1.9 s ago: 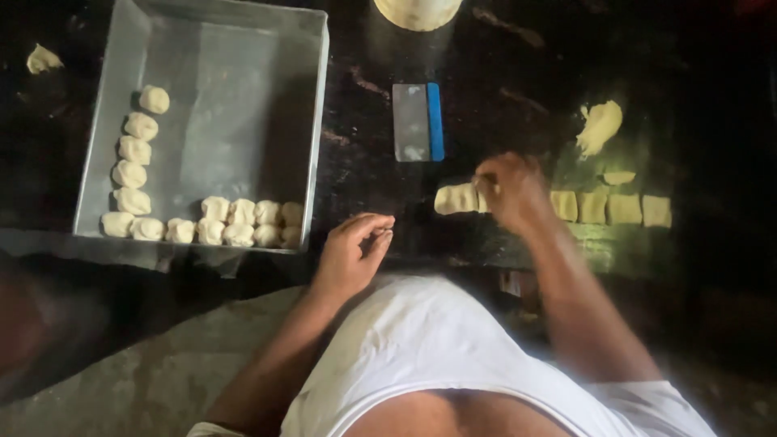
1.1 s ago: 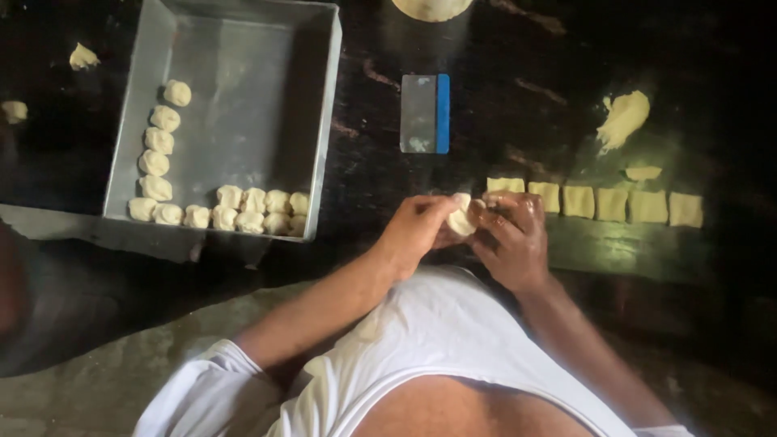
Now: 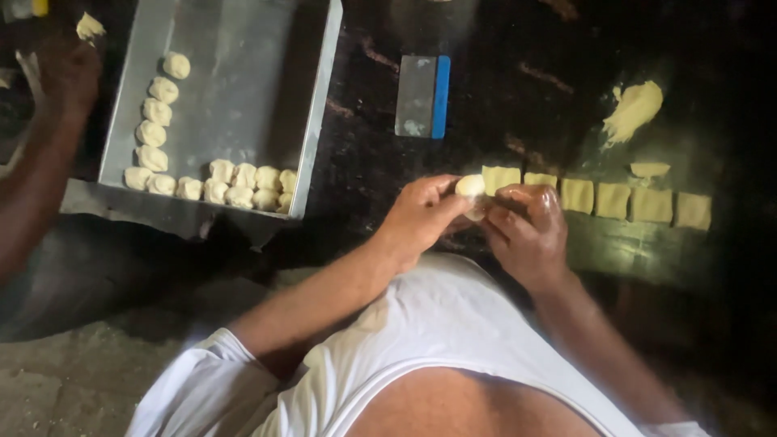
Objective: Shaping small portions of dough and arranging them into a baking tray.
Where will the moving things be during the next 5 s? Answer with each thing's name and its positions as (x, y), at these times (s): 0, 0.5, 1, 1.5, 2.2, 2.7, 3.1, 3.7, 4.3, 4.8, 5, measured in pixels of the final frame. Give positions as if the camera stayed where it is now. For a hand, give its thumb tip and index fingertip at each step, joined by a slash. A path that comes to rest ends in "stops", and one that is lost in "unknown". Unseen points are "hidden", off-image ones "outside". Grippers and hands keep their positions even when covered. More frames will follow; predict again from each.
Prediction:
pale dough piece: (471, 192) (446, 199) (439, 199) (259, 161) (287, 179) stops
pale dough piece: (501, 180) (501, 180) (501, 180) (501, 180) (501, 180) (501, 180) (435, 224) (412, 164) (417, 172) (435, 181) (430, 192)
small dough scrap: (649, 170) (649, 170) (649, 170) (649, 170) (649, 170) (649, 170) (649, 170) (439, 182) (424, 192) hidden hidden
left hand: (469, 201)/(482, 190) (429, 209)/(424, 161) (307, 200)/(302, 168) (234, 226)/(225, 209) (236, 223)/(225, 205) (342, 217)/(344, 199) (424, 222)/(431, 217) (409, 175)/(405, 164) (406, 173)/(411, 166) (421, 184)/(426, 187) (419, 176)/(433, 183)
right hand: (480, 222)/(489, 209) (456, 200)/(453, 178) (436, 190)/(438, 178) (242, 146)/(247, 138) (279, 92)/(282, 84) (517, 179)/(520, 172) (525, 185)/(518, 169) (458, 187)/(463, 176) (428, 214)/(423, 201) (434, 178)/(439, 171) (430, 215)/(437, 189)

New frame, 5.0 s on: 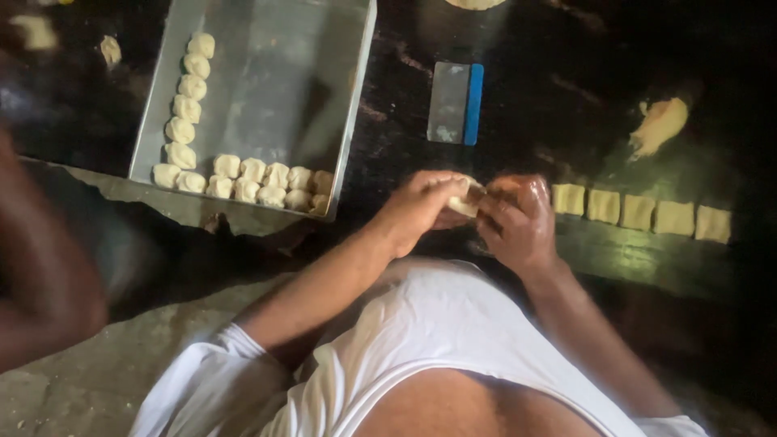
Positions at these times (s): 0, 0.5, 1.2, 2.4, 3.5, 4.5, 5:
pale dough piece: (466, 197) (504, 196) (483, 194) (330, 150) hidden (326, 158) (326, 158)
pale dough piece: (568, 199) (568, 199) (568, 199) (568, 199) (568, 199) (409, 166) (449, 192)
small dough scrap: hidden hidden hidden hidden (429, 200) (415, 221) hidden
left hand: (463, 181)/(476, 189) (495, 210)/(476, 209) (476, 201)/(480, 192) (296, 208)/(288, 191) (325, 149)/(332, 144) (391, 168)/(391, 157) (438, 187)/(445, 181)
right hand: (471, 220)/(482, 195) (510, 198)/(506, 188) (496, 216)/(498, 199) (337, 149)/(340, 140) (606, 178)/(603, 170) (423, 217)/(421, 212) (459, 194)/(454, 178)

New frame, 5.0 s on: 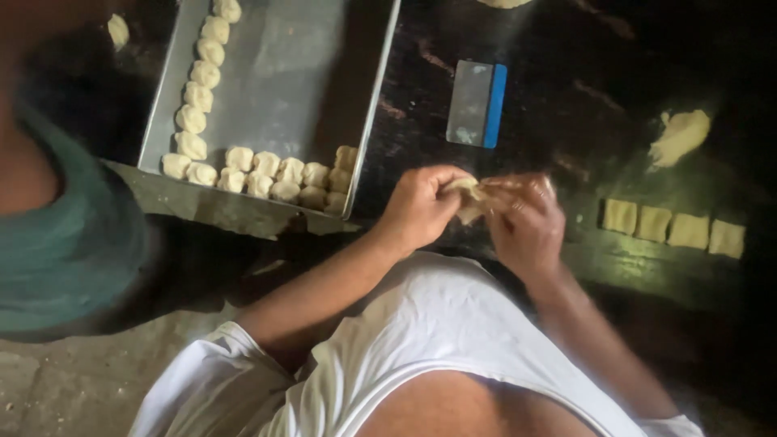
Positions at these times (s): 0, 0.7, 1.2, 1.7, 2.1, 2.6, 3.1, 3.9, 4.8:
pale dough piece: (466, 197) (518, 211) (499, 199) (491, 215) (466, 206) (452, 200) (491, 202) (485, 222) (462, 187)
left hand: (465, 194)/(471, 188) (526, 221)/(521, 202) (505, 208)/(515, 194) (490, 213)/(490, 205) (462, 202)/(467, 194) (454, 199)/(460, 185) (493, 209)/(500, 192) (486, 219)/(483, 185) (249, 167)/(242, 147)
right hand: (485, 203)/(483, 186) (550, 214)/(553, 202) (503, 242)/(521, 215) (509, 205)/(508, 191) (492, 205)/(495, 190) (668, 167)/(681, 174) (521, 223)/(517, 203) (506, 223)/(503, 204) (464, 182)/(463, 168)

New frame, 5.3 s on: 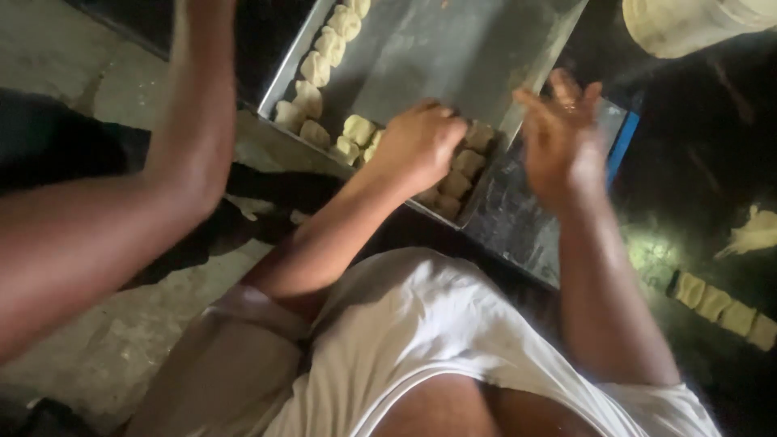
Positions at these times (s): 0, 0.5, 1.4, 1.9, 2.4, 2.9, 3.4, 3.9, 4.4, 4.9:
pale dough piece: (690, 289) (690, 289) (667, 295) (573, 232) (569, 231) (603, 248) (617, 258) (640, 274) (571, 253) (598, 254)
left hand: (448, 135)/(453, 132) (469, 134)/(482, 126) (623, 240)/(624, 226) (578, 248)/(576, 245) (572, 230)/(572, 221) (610, 265)/(608, 254) (623, 250)/(632, 253) (650, 295)/(639, 286) (574, 256)/(555, 257) (601, 274)/(606, 235)
right hand: (519, 116)/(517, 102) (609, 245)/(608, 238) (679, 300)/(685, 295) (740, 247)/(745, 244) (701, 260)/(694, 258) (616, 246)/(626, 232) (615, 284)/(642, 268) (646, 275)/(645, 256) (672, 296)/(673, 281) (605, 257)/(612, 248)

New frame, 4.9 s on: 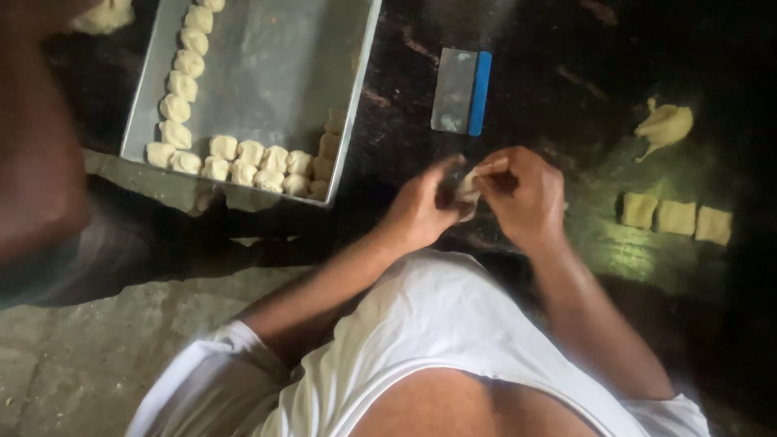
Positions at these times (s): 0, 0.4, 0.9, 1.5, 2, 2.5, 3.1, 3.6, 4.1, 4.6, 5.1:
pale dough piece: (470, 186) (474, 183) (455, 185) (416, 187) (335, 96) (350, 98) (344, 95) (338, 93) stops
pale dough piece: (640, 210) (640, 210) (640, 210) (640, 210) (640, 210) (640, 210) (640, 210) (450, 178) (441, 175) (458, 182) (507, 196)
left hand: (468, 203)/(461, 164) (472, 186)/(481, 183) (444, 185)/(432, 135) (286, 139)/(278, 115) (329, 91)/(323, 82) (346, 93)/(353, 77) (370, 81)/(367, 54) (453, 184)/(460, 182) (434, 187)/(438, 173) (443, 160)/(456, 171) (500, 201)/(491, 190)
right hand: (479, 187)/(481, 176) (478, 212)/(480, 200) (463, 192)/(461, 175) (416, 178)/(418, 171) (372, 66)/(360, 54) (498, 177)/(494, 170) (671, 203)/(679, 188) (493, 193)/(494, 177) (450, 171)/(456, 162) (451, 205)/(456, 179) (514, 198)/(515, 182)

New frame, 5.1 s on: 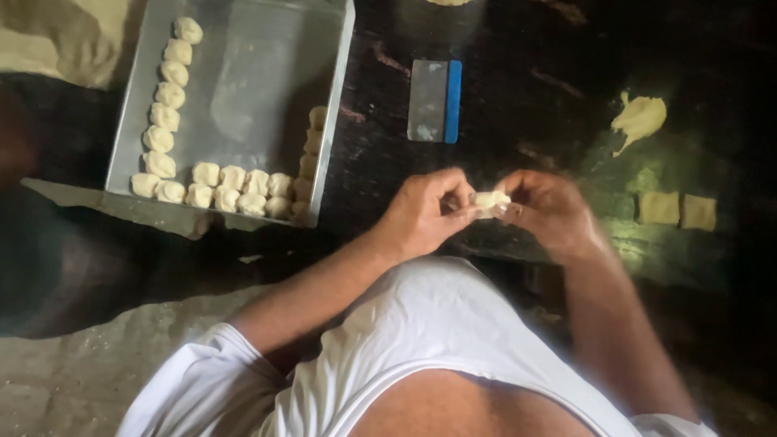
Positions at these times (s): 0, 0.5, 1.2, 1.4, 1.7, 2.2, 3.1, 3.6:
pale dough piece: (489, 203) (477, 185) (457, 193) (450, 199) (321, 140) (313, 84) (320, 87) (324, 89)
pale dough piece: (659, 208) (659, 208) (659, 208) (659, 208) (659, 208) (659, 208) (659, 208) (510, 244)
left hand: (477, 210)/(468, 199) (477, 192)/(484, 183) (369, 162)/(363, 126) (302, 149)/(293, 119) (262, 138)/(255, 115) (324, 84)/(322, 77) (325, 69)/(322, 43) (519, 242)/(525, 216)
right hand: (494, 205)/(494, 189) (488, 218)/(495, 205) (506, 170)/(491, 168) (470, 185)/(478, 172) (353, 133)/(353, 122) (401, 100)/(397, 90) (693, 207)/(698, 190) (540, 235)/(541, 218)

